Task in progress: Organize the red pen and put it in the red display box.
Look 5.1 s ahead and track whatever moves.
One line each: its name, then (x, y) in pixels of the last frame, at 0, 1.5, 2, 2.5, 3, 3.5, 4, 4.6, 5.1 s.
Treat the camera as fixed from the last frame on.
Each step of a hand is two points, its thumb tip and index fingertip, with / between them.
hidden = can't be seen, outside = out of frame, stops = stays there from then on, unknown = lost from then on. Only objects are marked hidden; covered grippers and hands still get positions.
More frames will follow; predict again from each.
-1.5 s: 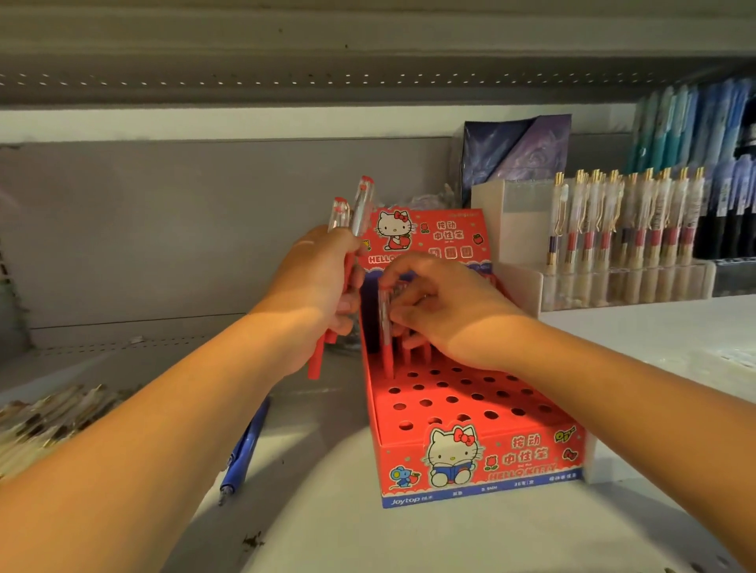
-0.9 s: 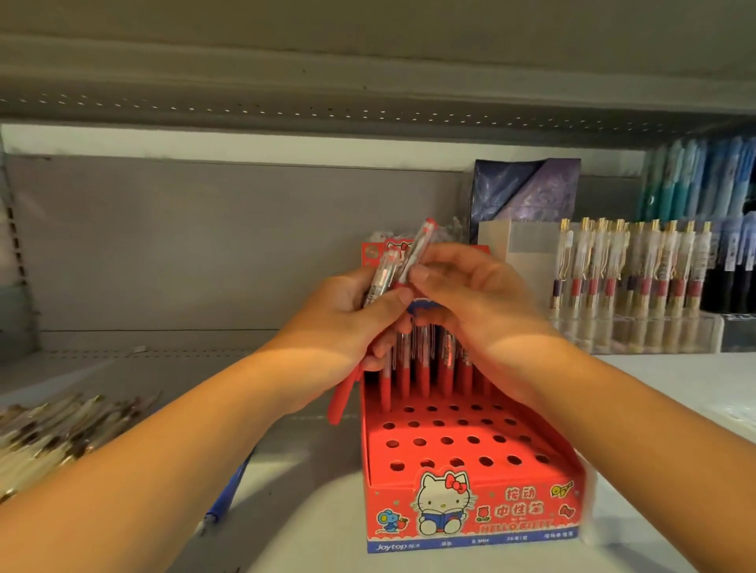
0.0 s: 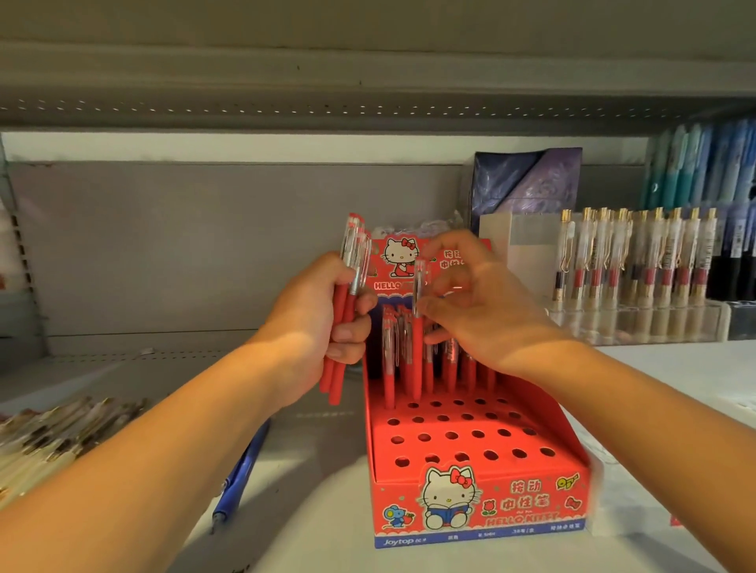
red pen with clear cap: (418, 330) hidden (412, 361) stops
red pen with clear cap: (347, 317) (423, 333) (439, 318) (431, 350) (434, 359) stops
red pen with clear cap: (339, 304) (403, 320) (391, 315) (390, 315) (398, 322) (423, 309) (462, 330) (461, 356) (461, 361)
left hand: (353, 273)/(366, 278) (418, 299)/(434, 287) (408, 289)/(404, 254) (403, 287)/(403, 260) (420, 301)/(415, 265) (436, 351)/(418, 262) (411, 378)/(420, 294) (410, 376)/(420, 300) (389, 350)/(389, 287)
right hand: (413, 301)/(414, 260) (411, 270)/(413, 263) (434, 266)/(436, 245) (423, 296)/(424, 285) (419, 270)/(416, 256) (433, 256)/(442, 226) (458, 285)/(450, 262) (466, 335)/(454, 320) (450, 306)/(444, 283)

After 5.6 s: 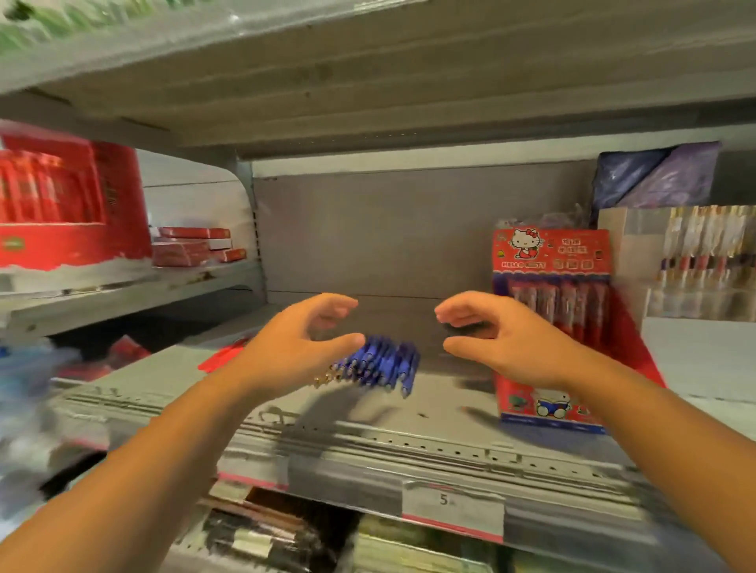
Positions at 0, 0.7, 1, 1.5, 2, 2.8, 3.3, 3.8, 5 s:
red pen with clear cap: hidden hidden (249, 360) (249, 360) (244, 358) (247, 361) (252, 347) (259, 311) (468, 318)
bunch of red pens: (224, 357) (224, 357) (235, 356) (237, 358) (247, 360) (235, 352) (240, 344) (236, 340) (393, 297)
left hand: (364, 338)/(361, 304) (215, 347)/(214, 335) (248, 335)/(239, 343) (260, 349)/(242, 351) (256, 346)/(252, 359) (246, 348)/(229, 364) (237, 349)/(237, 350) (235, 339)/(241, 342) (419, 304)/(406, 295)
right hand: (442, 344)/(431, 318) (248, 334)/(255, 325) (240, 345)/(252, 347) (253, 345)/(257, 348) (243, 357)/(261, 351) (248, 353)/(253, 352) (248, 335)/(260, 336) (267, 301)/(267, 311) (482, 273)/(469, 272)

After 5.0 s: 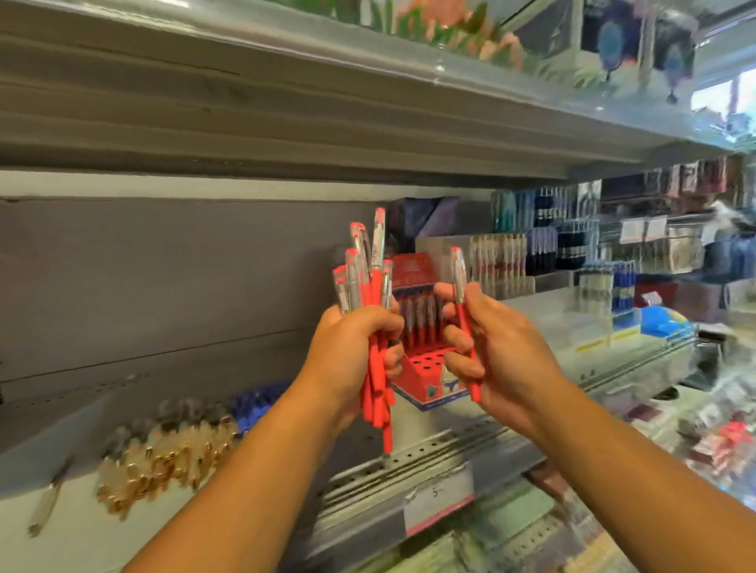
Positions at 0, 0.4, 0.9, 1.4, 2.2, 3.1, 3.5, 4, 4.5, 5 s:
red pen with clear cap: (465, 324) (495, 303) (443, 290) (462, 298) (466, 307) (466, 307) hidden hidden hidden hidden
bunch of red pens: (370, 325) (423, 296) (392, 281) (429, 267) (423, 296) (415, 290) (417, 289) (411, 291) (414, 293) (398, 291)
red pen with clear cap: hidden hidden hidden hidden hidden (468, 288) (464, 302) (463, 306) (463, 314) (463, 314)
left hand: (400, 325)/(396, 319) (443, 297)/(442, 293) (413, 283)/(406, 285) (436, 264)/(443, 266) (439, 282)/(442, 287) (425, 270)/(439, 281) (429, 268)/(436, 280) (423, 272)/(432, 277) (435, 277)/(431, 290) (420, 269)/(413, 270)
right hand: (461, 288)/(431, 291) (482, 277)/(458, 278) (433, 279)/(436, 254) (445, 295)/(454, 268) (444, 281)/(441, 280) (453, 262)/(456, 246) (440, 285)/(440, 265) (441, 291)/(445, 276) (445, 275)/(446, 277) (440, 258)/(452, 241)

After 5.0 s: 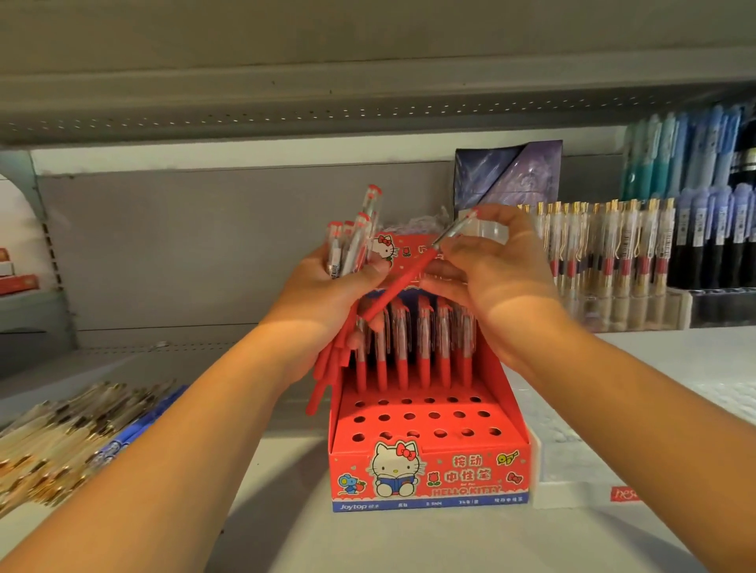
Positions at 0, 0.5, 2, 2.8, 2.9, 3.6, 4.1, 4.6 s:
bunch of red pens: (340, 295) (325, 289) (356, 301) (335, 284) (339, 285) (345, 288) (359, 296) (373, 309)
red pen with clear cap: (417, 267) (389, 323) (374, 371) stops
red pen with clear cap: hidden hidden hidden (413, 330) (412, 336) (389, 351) (388, 379) (388, 379)
red pen with clear cap: hidden hidden hidden hidden hidden hidden (382, 289) (415, 289)
left hand: (388, 260)/(379, 262) (362, 245)/(363, 268) (411, 270)/(406, 269) (366, 240)/(368, 271) (369, 241)/(370, 275) (376, 243)/(371, 267) (396, 258)/(396, 291) (418, 281)/(417, 315)
right hand: (438, 243)/(462, 211) (395, 298)/(406, 255) (381, 298)/(397, 270) (413, 275)/(438, 259) (410, 287)/(436, 263) (390, 319)/(389, 301) (404, 280)/(400, 263) (419, 263)/(431, 257)

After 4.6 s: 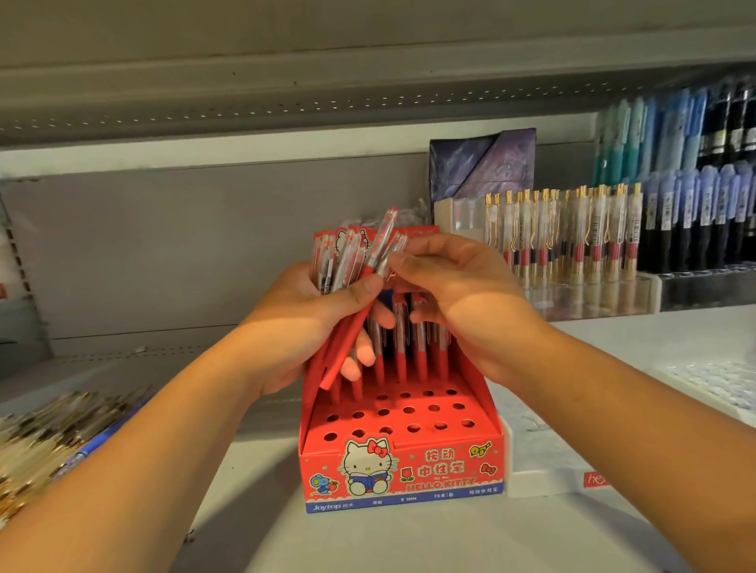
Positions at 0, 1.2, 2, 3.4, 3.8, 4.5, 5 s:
bunch of red pens: (340, 305) (320, 296) (340, 315) (335, 315) (342, 312) (342, 315) (332, 308)
red pen with clear cap: (378, 284) (383, 329) (375, 358) stops
red pen with clear cap: hidden (333, 270) (358, 297) (405, 325) (399, 348) stops
red pen with clear cap: hidden hidden hidden hidden (355, 317) (358, 320) (402, 294)
left hand: (384, 275)/(386, 310) (346, 254)/(359, 267) (378, 279)/(394, 282) (365, 293)/(391, 281) (376, 281)/(401, 282) (383, 285)/(403, 279) (371, 266)/(391, 267)
right hand: (386, 256)/(397, 250) (392, 282)/(379, 258) (408, 259)/(394, 233) (384, 272)/(398, 244) (385, 299)/(390, 299) (380, 258)/(383, 243) (432, 237)/(425, 216)

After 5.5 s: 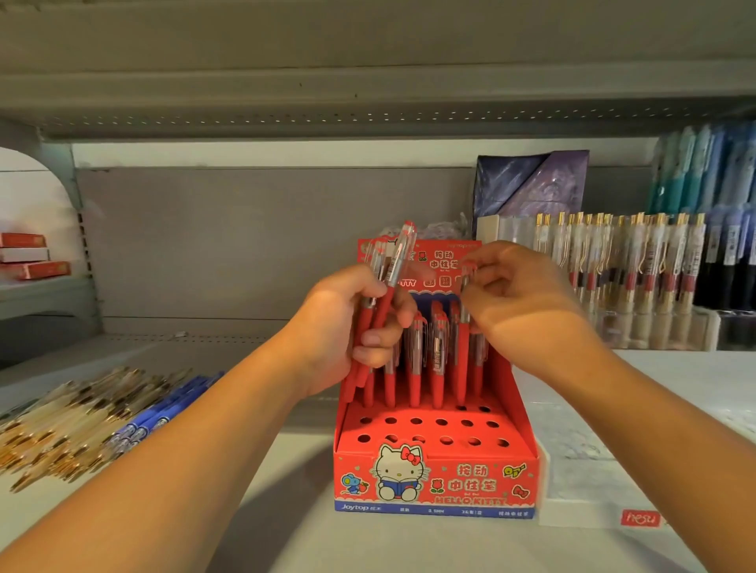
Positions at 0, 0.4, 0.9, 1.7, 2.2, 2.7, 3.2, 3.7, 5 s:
bunch of red pens: (374, 311) (387, 320) (396, 322) (394, 347) (389, 335) (394, 331) (417, 342) (413, 345) (379, 348)
red pen with clear cap: (463, 334) (462, 344) (461, 353) (461, 361) (461, 361) (461, 361) (461, 361) (461, 361) hidden
red pen with clear cap: (385, 304) (400, 300) (415, 307) (426, 326) (479, 322) (483, 337) (481, 356) (489, 364) hidden
left hand: (389, 294)/(428, 292) (415, 290)/(430, 277) (430, 299)/(445, 286) (443, 320)/(462, 304) (429, 299)/(449, 289) (408, 281)/(422, 280) (430, 293)/(433, 277) (431, 296)/(433, 282) (336, 420)/(358, 361)
right hand: (464, 286)/(453, 268) (461, 290)/(458, 273) (463, 305)/(456, 302) (449, 267)/(445, 235) (478, 246)/(487, 233) (478, 275)/(474, 265) (474, 298)/(474, 294) (490, 311)/(490, 318) (379, 332)/(389, 277)

